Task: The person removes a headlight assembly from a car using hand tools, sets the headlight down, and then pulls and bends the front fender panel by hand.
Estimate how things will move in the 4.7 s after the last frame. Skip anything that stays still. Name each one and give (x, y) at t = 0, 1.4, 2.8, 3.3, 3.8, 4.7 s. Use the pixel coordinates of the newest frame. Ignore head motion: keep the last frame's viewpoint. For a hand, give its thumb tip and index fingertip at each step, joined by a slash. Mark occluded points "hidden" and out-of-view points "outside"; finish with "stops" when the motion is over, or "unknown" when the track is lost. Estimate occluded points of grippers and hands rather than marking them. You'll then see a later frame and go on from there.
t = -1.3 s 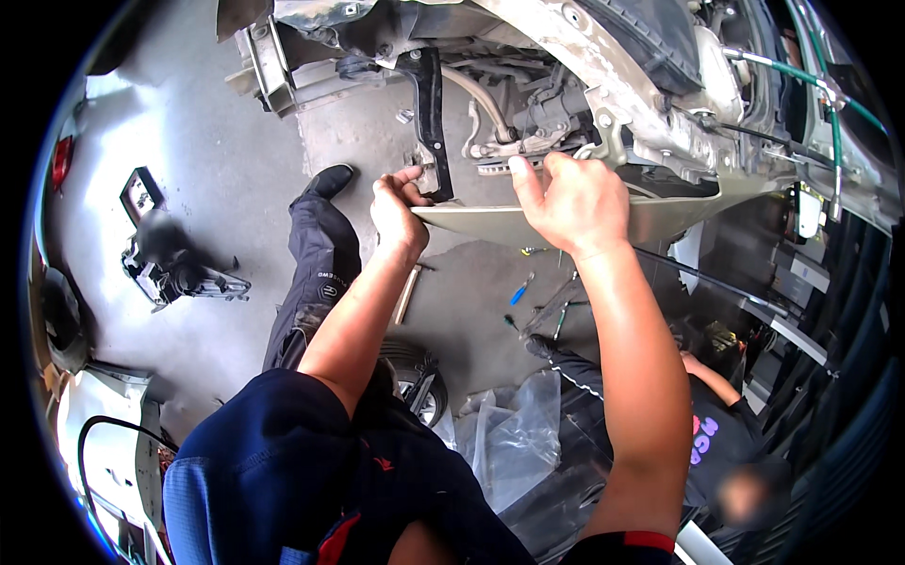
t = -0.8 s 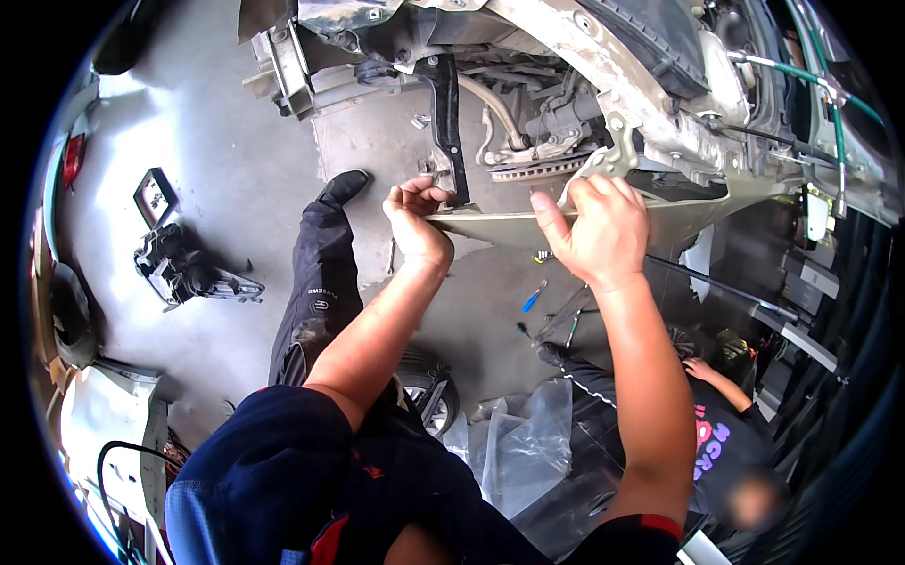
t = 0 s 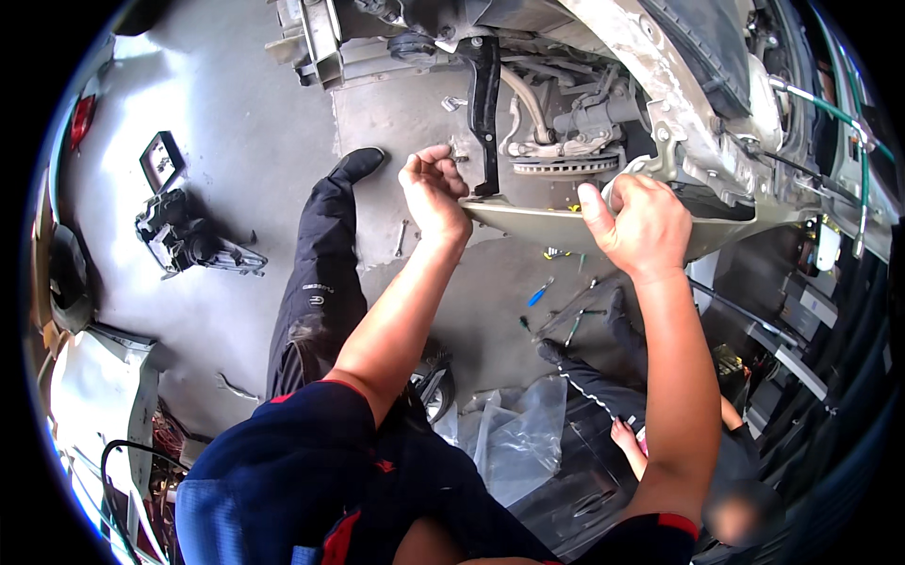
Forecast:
beige front fender panel: (643, 233) (628, 214) (629, 213) (629, 212) (629, 212) (680, 230)
left hand: (405, 159)/(440, 153) (431, 147)/(466, 160) (437, 142)/(469, 154) (433, 140)/(466, 151) (438, 140)/(466, 153) (426, 139)/(455, 147)
right hand: (581, 191)/(621, 207) (568, 209)/(619, 208) (569, 201)/(621, 208) (567, 202)/(620, 210) (571, 199)/(622, 205) (565, 184)/(614, 198)

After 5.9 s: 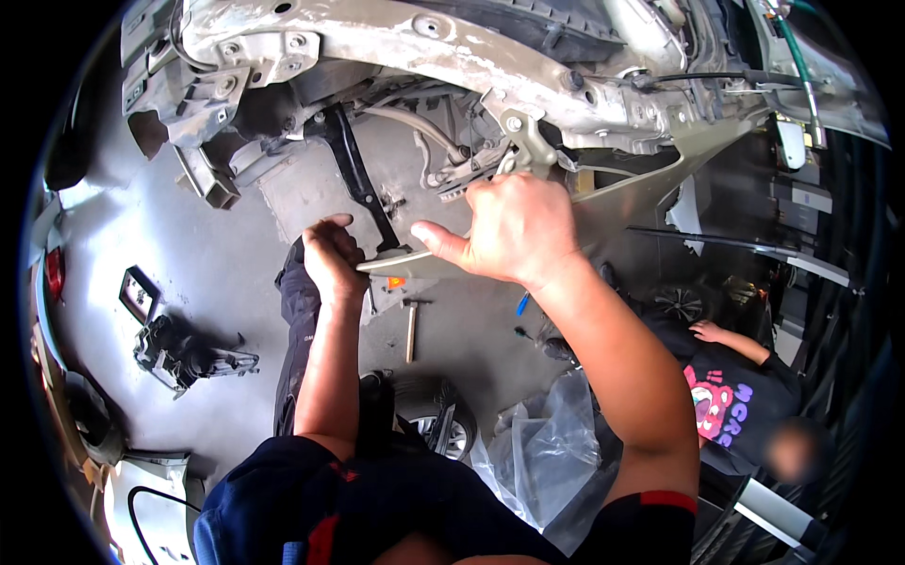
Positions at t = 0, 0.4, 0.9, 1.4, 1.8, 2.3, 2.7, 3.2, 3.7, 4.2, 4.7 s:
beige front fender panel: (594, 215) (597, 214) (588, 219) (559, 217) (553, 232) (522, 224) (556, 221) (555, 219) (547, 228) (541, 234) (557, 215)
left hand: (322, 223)/(344, 219) (322, 222)/(348, 215) (323, 221)/(348, 217) (349, 267)/(376, 242) (385, 279)/(405, 270) (423, 259)/(447, 250) (450, 280)/(469, 254) (474, 251)/(482, 239) (430, 265)/(414, 249) (423, 269)/(411, 254) (384, 216)/(383, 239)
right hand: (423, 232)/(492, 216) (428, 231)/(498, 223) (431, 220)/(493, 211) (435, 275)/(470, 257) (442, 309)/(424, 295) (411, 269)/(398, 244) (423, 291)/(386, 253) (420, 288)/(377, 258) (422, 290)/(384, 256) (420, 291)/(380, 263) (485, 185)/(589, 226)

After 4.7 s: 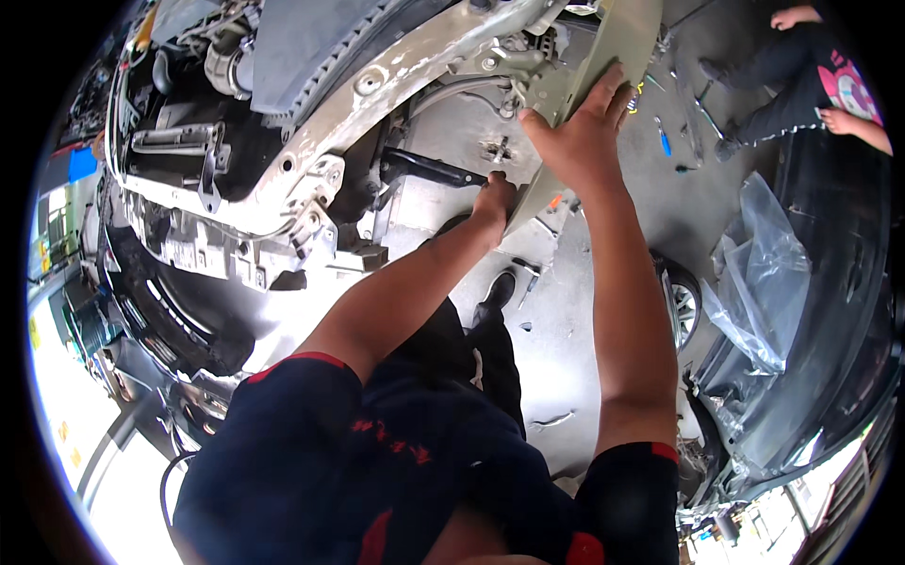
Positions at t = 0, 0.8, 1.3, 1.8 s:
beige front fender panel: (605, 78) (622, 86) (615, 86) (622, 82)
left hand: (496, 174)/(511, 188) (510, 181)/(536, 210) (520, 180)/(538, 206) (521, 184)/(539, 203)
right hand: (527, 113)/(625, 75) (534, 167)/(618, 117) (538, 169)/(609, 126) (544, 171)/(605, 139)

